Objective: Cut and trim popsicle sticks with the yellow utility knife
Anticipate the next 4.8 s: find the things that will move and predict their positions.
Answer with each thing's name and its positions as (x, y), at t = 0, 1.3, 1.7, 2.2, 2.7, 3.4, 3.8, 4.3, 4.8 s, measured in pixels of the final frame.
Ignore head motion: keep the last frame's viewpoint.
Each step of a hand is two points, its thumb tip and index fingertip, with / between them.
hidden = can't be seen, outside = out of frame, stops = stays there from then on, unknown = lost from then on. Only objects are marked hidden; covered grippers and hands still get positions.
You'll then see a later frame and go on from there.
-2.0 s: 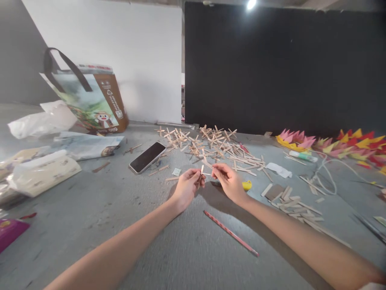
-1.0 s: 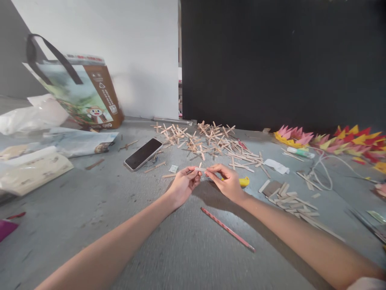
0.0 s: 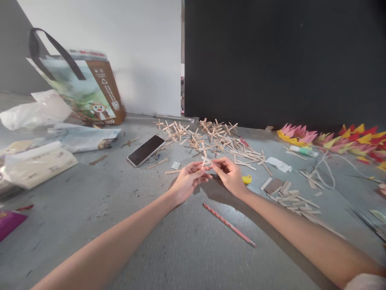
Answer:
right hand: (214, 165)/(213, 164) (210, 169)/(208, 168) (211, 170)/(204, 169) (211, 172)/(205, 171) (212, 172)/(205, 171) (211, 174)/(203, 171) (213, 171)/(206, 166) (210, 171)/(206, 170) (210, 169)/(207, 167)

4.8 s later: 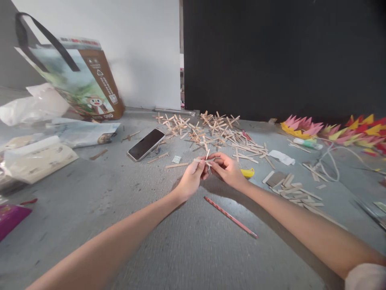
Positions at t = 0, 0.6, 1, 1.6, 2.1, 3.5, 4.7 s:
right hand: (211, 163)/(208, 161) (210, 164)/(206, 157) (211, 166)/(208, 149) (212, 166)/(207, 154) (211, 165)/(206, 153) (210, 166)/(209, 170) (209, 168)/(208, 174)

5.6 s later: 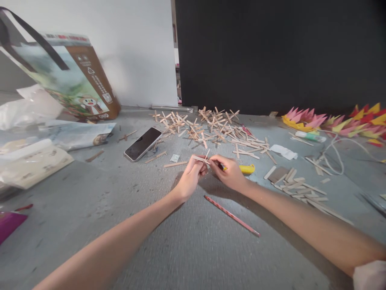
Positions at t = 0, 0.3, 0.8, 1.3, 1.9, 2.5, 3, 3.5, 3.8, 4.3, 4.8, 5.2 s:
left hand: (205, 162)/(205, 162) (205, 162)/(206, 159) (204, 161)/(201, 156) (204, 161)/(200, 152) (204, 161)/(199, 154) (203, 160)/(195, 153) (204, 161)/(197, 153) (205, 158)/(206, 168) (207, 162)/(206, 171) stops
right hand: (209, 163)/(208, 168) (211, 166)/(210, 159) (215, 164)/(209, 164) (215, 167)/(214, 170) (216, 167)/(212, 169) (213, 166)/(210, 169) (214, 165)/(212, 168) (216, 161)/(215, 163) (216, 162)/(210, 161) (212, 163)/(210, 165) (212, 163)/(211, 166) (211, 166)/(209, 168)

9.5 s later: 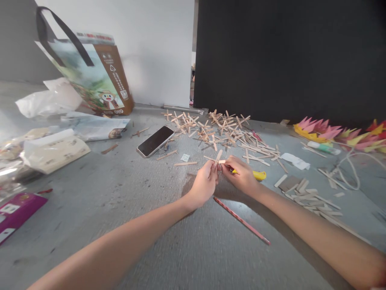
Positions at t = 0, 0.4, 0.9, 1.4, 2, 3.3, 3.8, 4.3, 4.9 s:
left hand: (218, 165)/(216, 175) (217, 163)/(218, 173) (216, 163)/(216, 174) (219, 163)/(218, 173) (221, 166)/(215, 174) (219, 163)/(219, 150) (216, 165)/(219, 151) (217, 165)/(218, 153) (215, 164)/(216, 151)
right hand: (223, 167)/(221, 170) (223, 168)/(218, 170) (223, 170)/(218, 170) (225, 167)/(221, 169) (222, 164)/(222, 165) (222, 164)/(220, 166) (221, 163)/(219, 166) (221, 163)/(218, 164) (227, 169)/(223, 161)

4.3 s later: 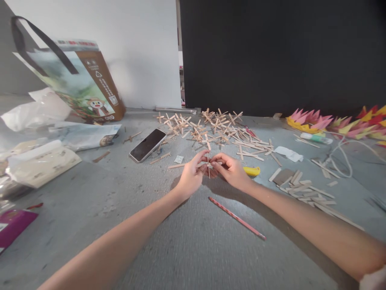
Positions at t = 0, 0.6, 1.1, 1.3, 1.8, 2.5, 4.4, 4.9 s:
interlocked wooden popsicle stick cross: (208, 164) (206, 163) (208, 172) (208, 173) (209, 174) (210, 171) (215, 159) (213, 160)
left hand: (209, 165)/(210, 153) (207, 165)/(207, 151) (213, 174)/(220, 160) (213, 174)/(220, 161) (213, 174)/(220, 161) (212, 170)/(217, 160) (215, 163)/(216, 164) (216, 166)/(213, 153)
right hand: (213, 163)/(211, 164) (219, 169)/(215, 161) (215, 179)/(208, 176) (216, 179)/(207, 173) (215, 180)/(208, 172) (216, 176)/(210, 171) (219, 159)/(218, 161) (217, 159)/(218, 162)

